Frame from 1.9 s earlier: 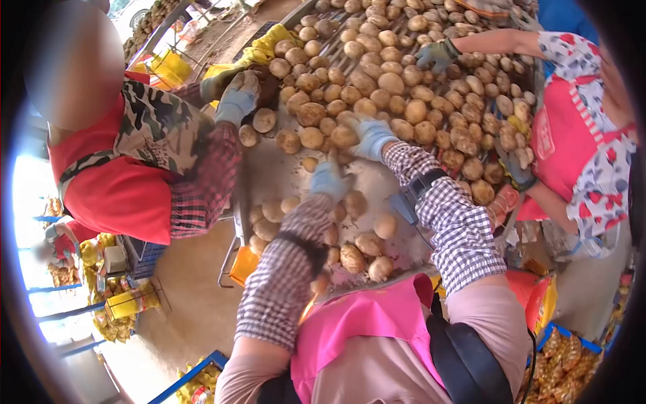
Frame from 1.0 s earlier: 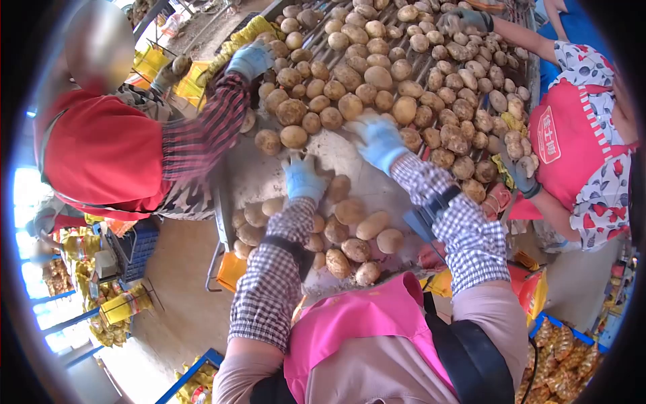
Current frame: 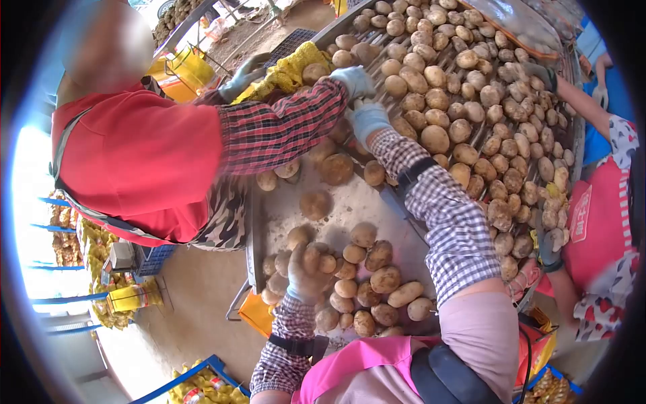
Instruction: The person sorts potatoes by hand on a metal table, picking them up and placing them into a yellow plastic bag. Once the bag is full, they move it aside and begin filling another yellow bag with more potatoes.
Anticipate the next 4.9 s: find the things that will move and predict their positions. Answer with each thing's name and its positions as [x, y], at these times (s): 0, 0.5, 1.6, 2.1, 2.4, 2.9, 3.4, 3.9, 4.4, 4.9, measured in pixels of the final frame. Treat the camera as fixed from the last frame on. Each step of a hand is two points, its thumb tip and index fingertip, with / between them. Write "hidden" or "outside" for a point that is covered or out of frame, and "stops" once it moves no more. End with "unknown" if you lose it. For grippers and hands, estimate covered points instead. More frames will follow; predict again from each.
left hand: [308, 247]/[327, 249] [277, 246]/[309, 237] [396, 333]/[399, 329] outside unknown
right hand: [354, 123]/[351, 109] [344, 181]/[354, 161] [552, 376]/[556, 370] [489, 344]/[493, 335] [442, 332]/[446, 322] [442, 316]/[448, 304] [370, 332]/[363, 320] [352, 282]/[349, 266] [364, 235]/[362, 219] [324, 247]/[323, 242]

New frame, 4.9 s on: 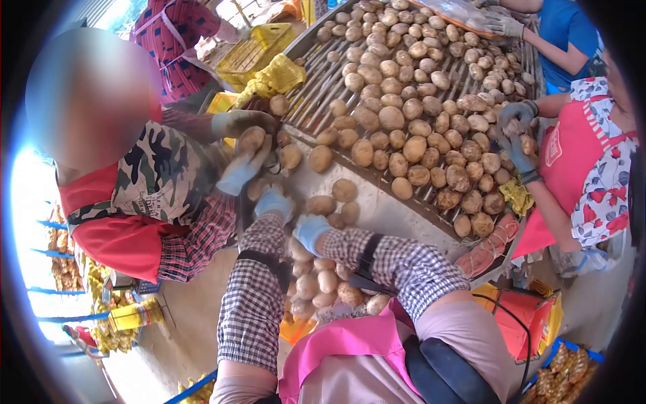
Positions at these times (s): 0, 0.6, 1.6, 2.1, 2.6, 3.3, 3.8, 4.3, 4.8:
yellow-orange mesh bag: [296, 328] [296, 328] [296, 328] [296, 328] [296, 328] [261, 314] [253, 321] stops
left hand: [291, 197]/[278, 185] [298, 216]/[291, 208] [359, 317]/[355, 292] [353, 322]/[363, 298] [357, 306]/[353, 291] [269, 318]/[269, 314] [297, 291]/[280, 274] [303, 303]/[294, 280] [291, 298]/[284, 276]
right hand: [304, 239]/[303, 235] [379, 178]/[374, 159] [347, 326]/[350, 297] [498, 346]/[494, 341] [466, 288]/[466, 267] [333, 328]/[313, 312] [323, 262]/[325, 254] [364, 225]/[375, 208] [367, 272]/[366, 261]

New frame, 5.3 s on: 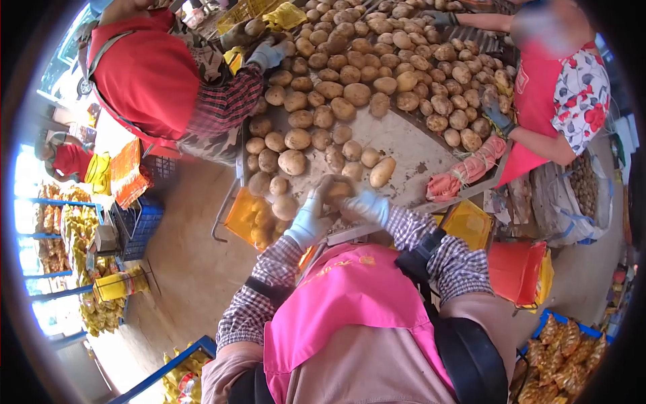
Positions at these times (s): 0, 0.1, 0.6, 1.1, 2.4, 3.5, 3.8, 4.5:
handful of potatoes: [348, 212] [362, 211] [411, 245] hidden hidden hidden hidden hidden
left hand: [324, 210]/[320, 176] [324, 205]/[320, 174] [335, 204]/[332, 187] [339, 211]/[332, 187] [256, 208]/[248, 198] [285, 112]/[276, 101] [276, 106]/[278, 90] [295, 176]/[293, 156]
right hand: [336, 203]/[331, 180] [352, 198]/[346, 180] [408, 241]/[400, 240] [531, 188]/[534, 181] [297, 157]/[296, 138] [312, 52]/[319, 40] [314, 97]/[314, 89] [342, 111]/[338, 96]

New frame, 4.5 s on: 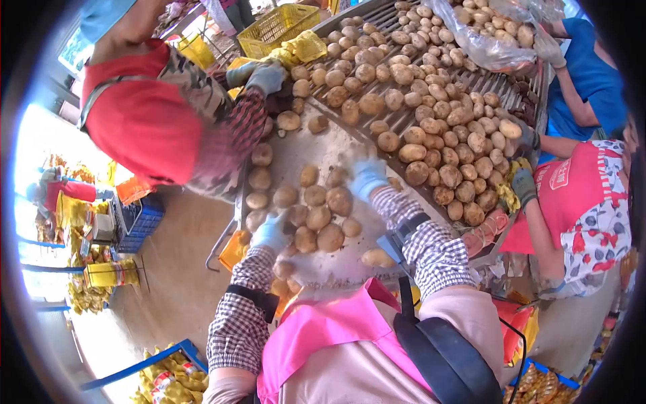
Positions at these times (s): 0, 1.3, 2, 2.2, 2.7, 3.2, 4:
yellow-orange mesh bag: [237, 252] [237, 252] [237, 252] [237, 252] [237, 252] [261, 266] [263, 261]
round tan potato: hidden hidden [407, 271] [543, 271] hidden hidden hidden
left hand: [289, 236]/[290, 213] [321, 246]/[312, 220] [313, 247]/[304, 221] [314, 244]/[308, 216] [315, 249]/[307, 223] [259, 284]/[244, 277] [256, 270]/[255, 274]
right hand: [346, 174]/[345, 156] [393, 224]/[395, 215] [425, 265]/[417, 264] [532, 300]/[529, 293] [393, 253]/[395, 214] [297, 204]/[289, 175] [291, 322]/[295, 320]

